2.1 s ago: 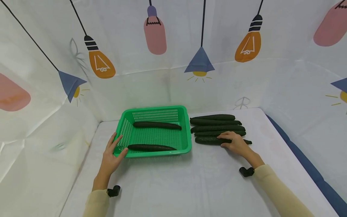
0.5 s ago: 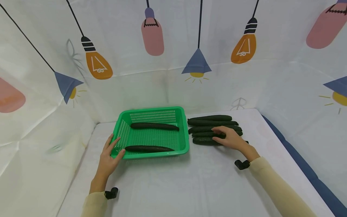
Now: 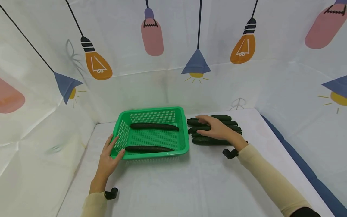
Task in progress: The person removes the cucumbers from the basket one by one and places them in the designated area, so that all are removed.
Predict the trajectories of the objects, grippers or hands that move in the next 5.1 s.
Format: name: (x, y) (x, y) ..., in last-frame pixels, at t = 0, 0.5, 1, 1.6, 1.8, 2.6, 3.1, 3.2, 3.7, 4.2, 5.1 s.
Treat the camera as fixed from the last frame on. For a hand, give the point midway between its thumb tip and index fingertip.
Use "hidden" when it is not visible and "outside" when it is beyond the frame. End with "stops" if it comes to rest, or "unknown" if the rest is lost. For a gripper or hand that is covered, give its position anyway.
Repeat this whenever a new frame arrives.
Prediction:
dark green cucumber: (149, 149) (149, 149) (149, 149) (149, 149) (149, 149) (149, 149) (149, 149) (149, 149) (149, 146) (149, 142) (153, 134)
right hand: (197, 125) (173, 122) (158, 125) (149, 129) (148, 133) (146, 143) (151, 150) (151, 150) (151, 145) (150, 142) (155, 134)

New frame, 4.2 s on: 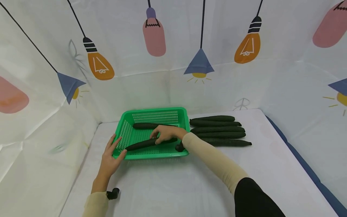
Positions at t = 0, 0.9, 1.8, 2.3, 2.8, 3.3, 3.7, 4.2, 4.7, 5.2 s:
dark green cucumber: (151, 142) (155, 134) (166, 128) (181, 131) (196, 130) (209, 132) (220, 137) (221, 148) stops
right hand: (152, 143) (157, 134) (171, 127) (188, 131) (203, 131) (217, 134) (227, 140) (228, 151) stops

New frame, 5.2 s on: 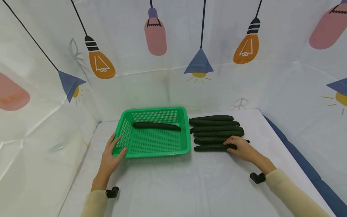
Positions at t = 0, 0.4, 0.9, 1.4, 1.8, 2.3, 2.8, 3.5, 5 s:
dark green cucumber: (157, 125) (157, 125) (157, 125) (157, 125) (157, 125) (157, 125) (157, 125) (156, 126) (153, 133)
right hand: (228, 149) (227, 147) (218, 139) (195, 129) (176, 121) (161, 116) (158, 119) (158, 125) (156, 135)

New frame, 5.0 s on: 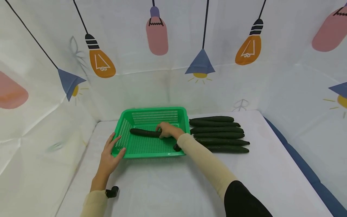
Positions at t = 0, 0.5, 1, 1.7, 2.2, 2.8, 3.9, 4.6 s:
dark green cucumber: (155, 134) (154, 135) (154, 133) (154, 128) (159, 120) (180, 121) (226, 142) (224, 156)
right hand: (156, 135) (155, 136) (153, 134) (152, 128) (158, 120) (185, 120) (236, 144) (230, 158)

